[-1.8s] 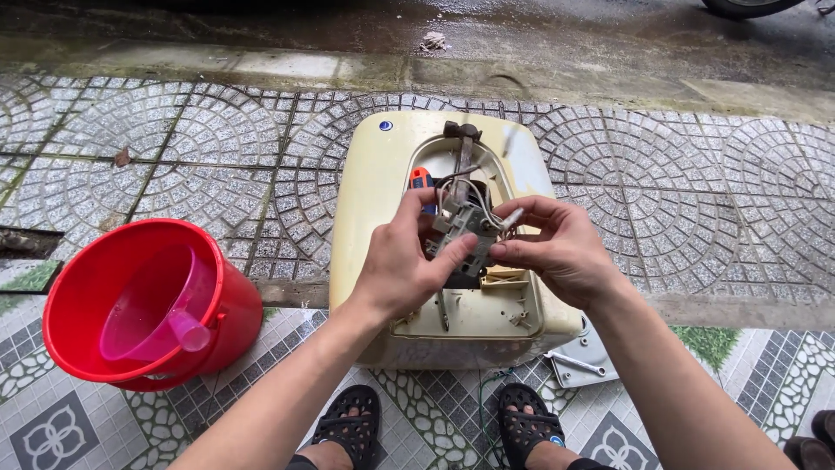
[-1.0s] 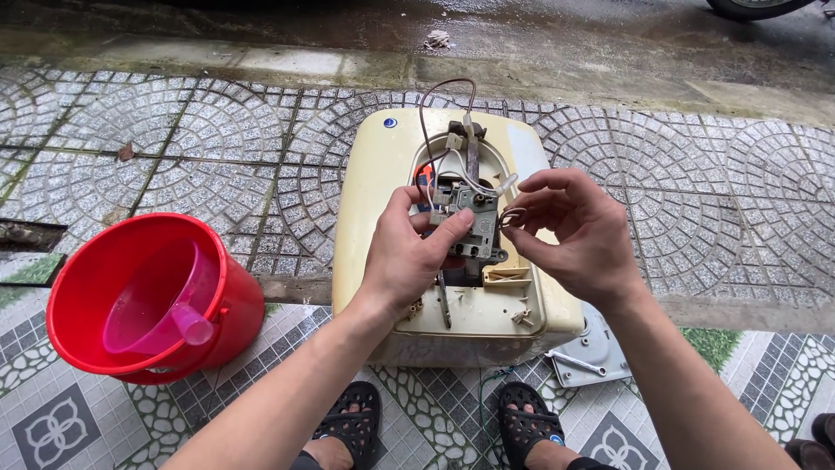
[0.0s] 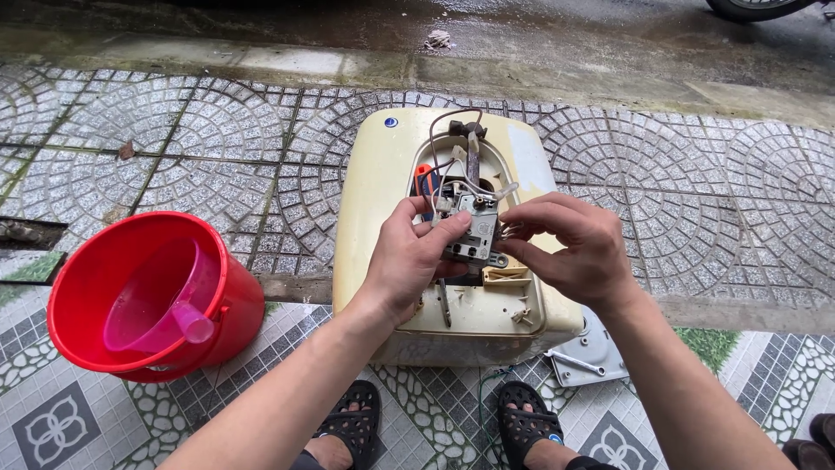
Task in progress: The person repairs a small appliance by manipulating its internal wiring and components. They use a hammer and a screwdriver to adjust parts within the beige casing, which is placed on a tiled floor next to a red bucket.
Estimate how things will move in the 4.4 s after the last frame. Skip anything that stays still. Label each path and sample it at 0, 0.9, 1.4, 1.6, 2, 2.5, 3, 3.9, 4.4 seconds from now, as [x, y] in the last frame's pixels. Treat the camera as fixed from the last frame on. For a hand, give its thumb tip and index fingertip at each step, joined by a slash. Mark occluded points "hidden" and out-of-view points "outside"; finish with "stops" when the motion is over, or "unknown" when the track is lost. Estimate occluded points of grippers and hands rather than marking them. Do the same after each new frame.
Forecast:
gray thermostat with wires: [472, 231] [484, 224] [482, 226] [483, 226] [483, 229] [544, 202] [562, 194] [501, 243] [502, 242]
ball-peen hammer: [472, 162] [472, 162] [472, 162] [472, 162] [472, 162] [472, 162] [471, 168] [396, 119] [392, 138]
left hand: [470, 210]/[449, 203] [479, 210]/[456, 205] [475, 209]/[452, 209] [478, 212]/[454, 208] [485, 212]/[460, 207] [462, 192]/[462, 189] [464, 199]/[468, 212] [418, 188]/[420, 210] [431, 213]/[410, 210]
right hand: [501, 237]/[506, 220] [516, 209]/[531, 204] [513, 212]/[531, 212] [514, 233]/[528, 208] [533, 271]/[519, 189] [540, 248]/[591, 163] [556, 244]/[630, 162] [489, 280]/[530, 209] [492, 279]/[535, 207]

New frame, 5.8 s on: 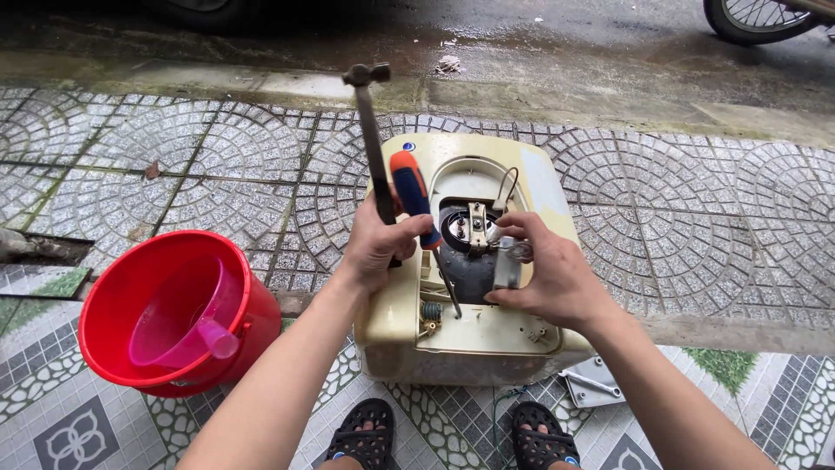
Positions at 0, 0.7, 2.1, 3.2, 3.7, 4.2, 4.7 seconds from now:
gray thermostat with wires: [508, 265] [511, 273] [514, 261] [531, 261] [547, 280] [559, 280] [561, 279]
ball-peen hammer: [373, 150] [325, 100] [425, 139] [446, 168] [451, 169] [497, 176] [492, 186]
orange and blue screwdriver: [429, 236] [413, 218] [511, 224] [522, 228] [534, 237] [542, 240] [540, 249]
left hand: [432, 216]/[404, 200] [380, 217]/[369, 182] [510, 273]/[485, 235] [533, 293]/[513, 261] [540, 305]/[522, 264] [553, 304]/[540, 255] [500, 292]/[503, 248]
right hand: [497, 295]/[501, 218] [493, 269]/[485, 229] [491, 269]/[505, 179] [557, 257]/[495, 195] [552, 247]/[520, 243] [570, 221]/[530, 240] [573, 215]/[537, 238]

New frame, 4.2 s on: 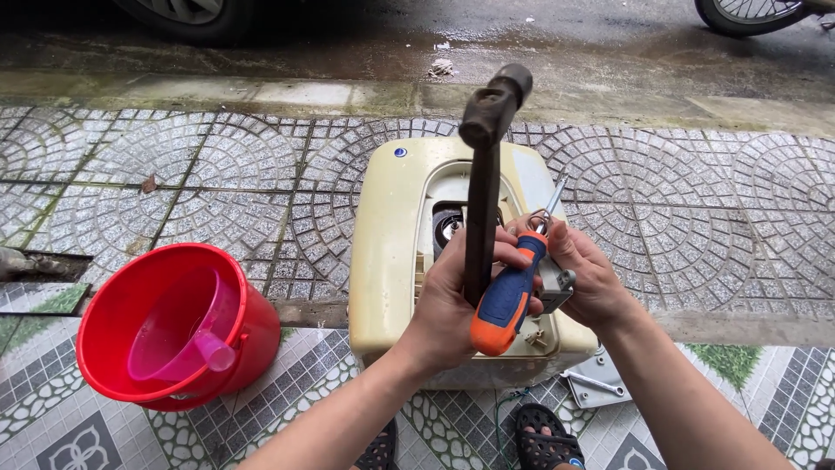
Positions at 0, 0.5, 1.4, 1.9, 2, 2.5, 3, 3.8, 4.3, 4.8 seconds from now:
gray thermostat with wires: [553, 283] [556, 282] [540, 270] [542, 269] [541, 269] [539, 270] [535, 270] [527, 266] [486, 271] [454, 286]
ball-peen hammer: [484, 183] [484, 191] [467, 207] [444, 213] [463, 229] [422, 192] [488, 215] [301, 325] [318, 330] [318, 330]
orange and blue screwdriver: [531, 245] [532, 253] [514, 248] [514, 250] [513, 251] [514, 253] [486, 254] [310, 343] [312, 402] [312, 402]
left hand: [546, 308]/[532, 260] [494, 297]/[497, 253] [461, 279]/[467, 265] [451, 276]/[460, 272] [460, 291]/[471, 281] [431, 260]/[437, 257] [485, 280]/[470, 260] [304, 358]/[294, 351] [335, 351]/[295, 320] [408, 232]/[406, 203]
right hand: [563, 224]/[524, 243] [565, 218]/[531, 242] [542, 236]/[540, 243] [544, 238]/[543, 234] [539, 241]/[542, 238] [533, 241]/[543, 233] [545, 233]/[533, 243] [553, 237]/[586, 232] [518, 241]/[533, 229] [455, 305]/[437, 266]

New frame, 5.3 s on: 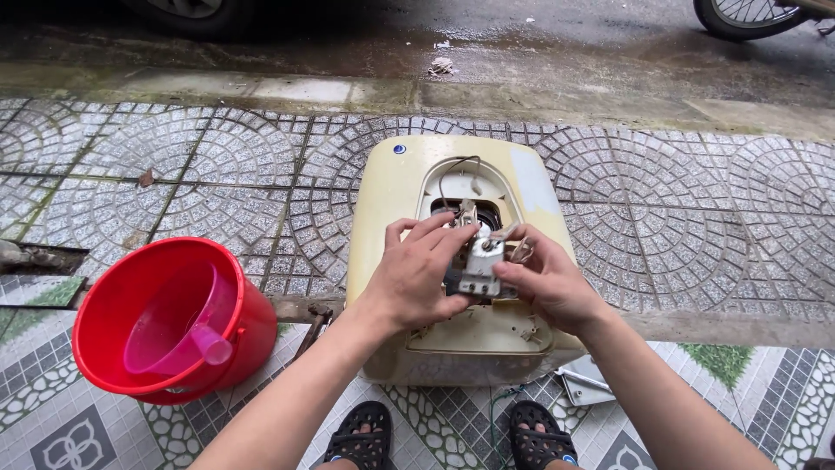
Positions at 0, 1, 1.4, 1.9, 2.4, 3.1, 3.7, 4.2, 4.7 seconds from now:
orange and blue screwdriver: [310, 396] [310, 396] [310, 396] [337, 350] [565, 130] [516, 144] [498, 151] [528, 145] [534, 142]
left hand: [465, 298]/[474, 224] [440, 254]/[448, 224] [325, 355]/[311, 340] [335, 313]/[322, 299] [411, 201]/[450, 130] [449, 176]/[426, 151] [440, 182]/[421, 156] [443, 171]/[430, 145] [433, 174]/[441, 145]
right hand: [498, 263]/[498, 237] [516, 258]/[524, 257] [525, 257]/[527, 259] [526, 241]/[538, 241] [525, 243]/[540, 242] [525, 241]/[542, 247] [611, 219]/[630, 225] [583, 330]/[578, 326] [596, 302]/[590, 300]

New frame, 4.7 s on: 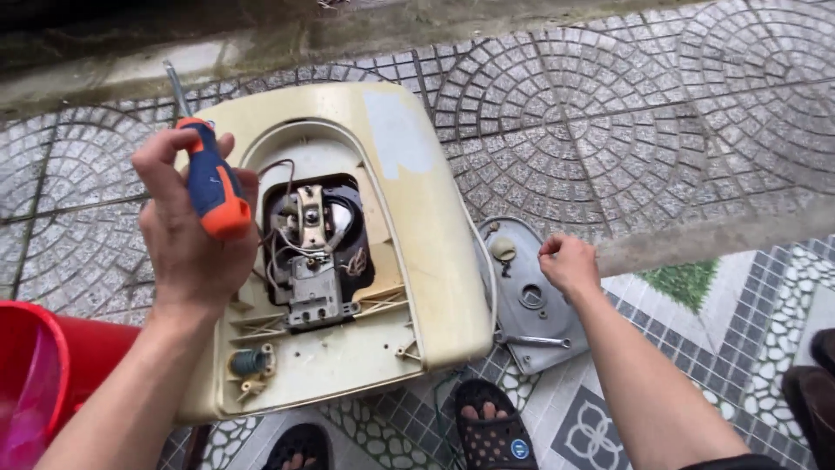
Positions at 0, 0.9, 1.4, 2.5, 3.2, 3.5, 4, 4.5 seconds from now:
orange and blue screwdriver: [197, 136] [176, 120] [168, 126] [72, 158] [85, 158] [102, 159] [118, 162] [137, 166]
left hand: [240, 175]/[194, 142] [232, 156]/[173, 127] [231, 160]/[168, 131] [169, 182]/[110, 150] [176, 183]/[121, 139] [194, 183]/[142, 143] [211, 182]/[156, 146] [220, 186]/[169, 150]
right hand: [550, 260]/[543, 259] [515, 230]/[517, 226] [516, 224]/[520, 218] [260, 271]/[245, 261] [262, 252]/[247, 249] [274, 259]/[261, 251] [288, 261]/[269, 255] [289, 272]/[294, 263]

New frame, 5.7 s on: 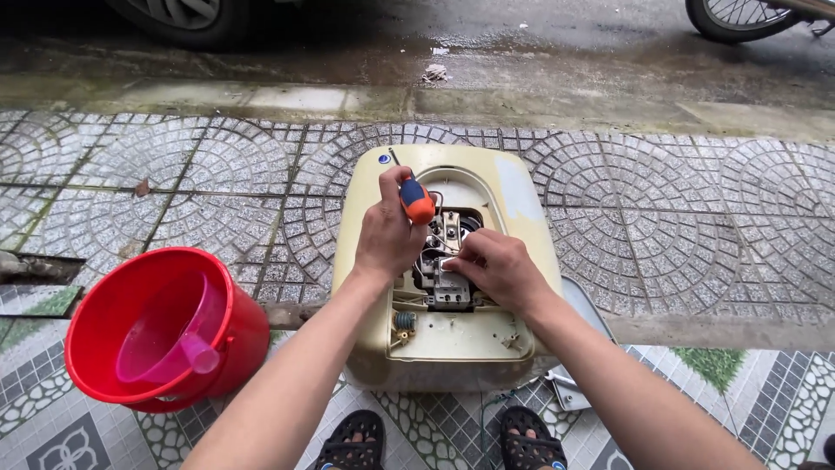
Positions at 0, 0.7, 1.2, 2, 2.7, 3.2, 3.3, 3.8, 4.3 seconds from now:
right hand: [447, 261]/[462, 260] [451, 266]/[462, 265] [460, 265]/[458, 263] [456, 262]/[452, 262] [457, 264]/[453, 259] [461, 266]/[452, 264] [461, 266]/[451, 264] [457, 264]/[454, 262] [464, 250]/[459, 247]

